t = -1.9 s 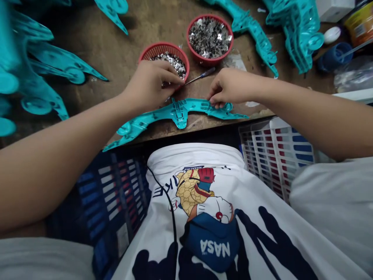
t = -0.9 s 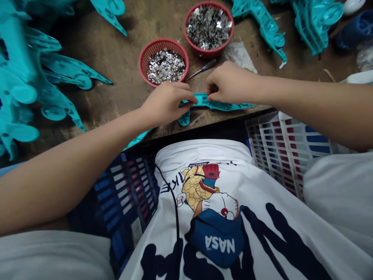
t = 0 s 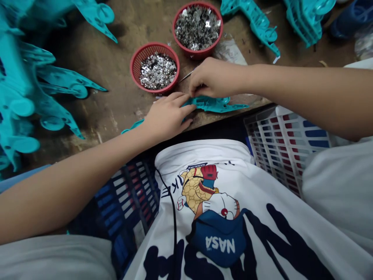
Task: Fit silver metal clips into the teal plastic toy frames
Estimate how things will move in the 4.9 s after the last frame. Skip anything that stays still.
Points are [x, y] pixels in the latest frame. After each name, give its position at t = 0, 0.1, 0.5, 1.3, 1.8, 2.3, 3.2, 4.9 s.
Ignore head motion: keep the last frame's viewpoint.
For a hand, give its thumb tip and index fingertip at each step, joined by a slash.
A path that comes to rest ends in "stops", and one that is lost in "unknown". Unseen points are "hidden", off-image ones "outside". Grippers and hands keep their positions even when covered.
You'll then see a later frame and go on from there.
teal plastic toy frame: [186, 106] [186, 107] [186, 107] [183, 107] [180, 107] stops
small screwdriver: [187, 75] [187, 75] [187, 75] [198, 78] [200, 78] [205, 78] hidden hidden
left hand: [189, 119]/[196, 110] [189, 119]/[197, 112] [189, 118]/[198, 112] [183, 113]/[193, 105] [180, 110]/[185, 99] [180, 109]/[180, 107] [187, 107]/[187, 109] [182, 109]/[192, 105]
right hand: [195, 97]/[192, 101] [195, 102]/[196, 107] [196, 101]/[198, 107] [206, 78]/[208, 79] [209, 82]/[209, 81] [211, 87]/[214, 82] [211, 100]/[210, 105] unknown

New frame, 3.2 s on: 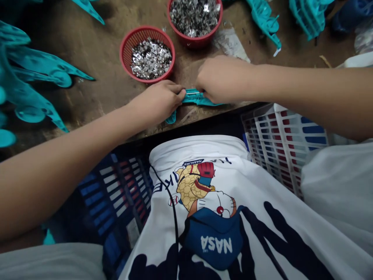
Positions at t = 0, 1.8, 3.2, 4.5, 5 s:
teal plastic toy frame: [176, 102] [175, 104] outside outside outside
teal plastic toy frame: outside outside outside [173, 104] [171, 104]
left hand: [183, 101]/[183, 103] [177, 103]/[188, 99] [104, 16]/outside [178, 133]/[194, 113] [178, 130]/[192, 113]

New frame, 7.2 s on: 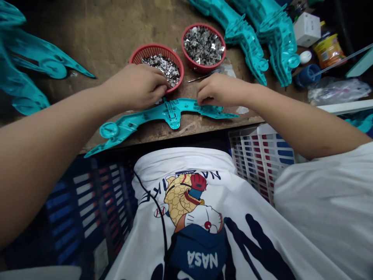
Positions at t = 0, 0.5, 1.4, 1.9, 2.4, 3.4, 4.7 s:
small screwdriver: [200, 79] [200, 79] [200, 79] [200, 79] hidden hidden [199, 88]
left hand: [165, 88]/[165, 91] [157, 86]/[162, 82] [192, 108]/[192, 102] [186, 124]/[188, 125] [183, 123]/[195, 111] [176, 114]/[185, 99] [177, 111]/[185, 107]
right hand: [198, 103]/[198, 109] [201, 105]/[197, 108] [192, 85]/[185, 90] [194, 104]/[189, 108] unknown

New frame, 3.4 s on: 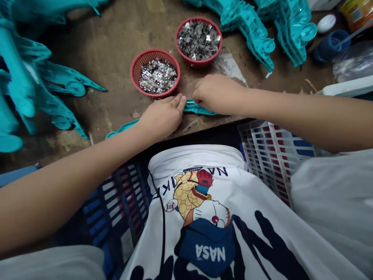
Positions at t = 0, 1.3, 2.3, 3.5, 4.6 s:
teal plastic toy frame: [177, 109] [177, 109] [176, 111] outside outside
small screwdriver: hidden [194, 84] hidden [204, 72] [204, 72]
left hand: [178, 113]/[187, 97] [179, 110]/[187, 106] [174, 114]/[180, 111] [179, 111]/[177, 115] [162, 90]/[162, 93]
right hand: [199, 101]/[199, 109] [190, 97]/[192, 87] unknown

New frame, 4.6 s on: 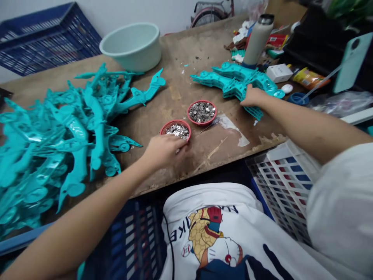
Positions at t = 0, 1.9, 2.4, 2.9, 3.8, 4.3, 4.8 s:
teal plastic toy frame: [231, 86] [230, 102] stops
teal plastic toy frame: [138, 96] [138, 96] [138, 96] [138, 96] [138, 96] [187, 164] [189, 164]
left hand: [180, 143]/[180, 144] [176, 144]/[177, 145] [175, 142]/[178, 145] [175, 135]/[176, 135] [201, 116]/[207, 95] [174, 138]/[170, 139] [184, 139]/[182, 141]

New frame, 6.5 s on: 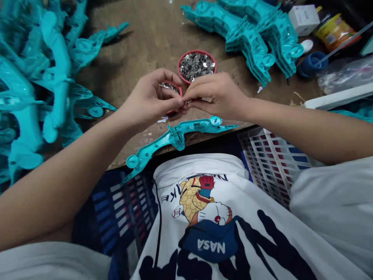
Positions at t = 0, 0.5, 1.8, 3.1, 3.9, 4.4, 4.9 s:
teal plastic toy frame: [176, 136] [183, 131] [182, 130] [181, 127] [181, 128] [181, 128] [185, 123]
small screwdriver: [206, 90] [206, 90] [203, 92] hidden [196, 103] [197, 97] [198, 93]
left hand: [191, 106]/[182, 89] [186, 141]/[192, 131] [183, 133]/[188, 132] [184, 128]/[189, 125] [183, 127]/[183, 128] [182, 127]/[195, 119] [181, 126]/[186, 114]
right hand: [182, 105]/[179, 109] [194, 119]/[199, 124] [203, 94]/[207, 91] [203, 120]/[203, 123] [194, 109]/[189, 108] [202, 100]/[197, 101] [200, 126]/[193, 114]

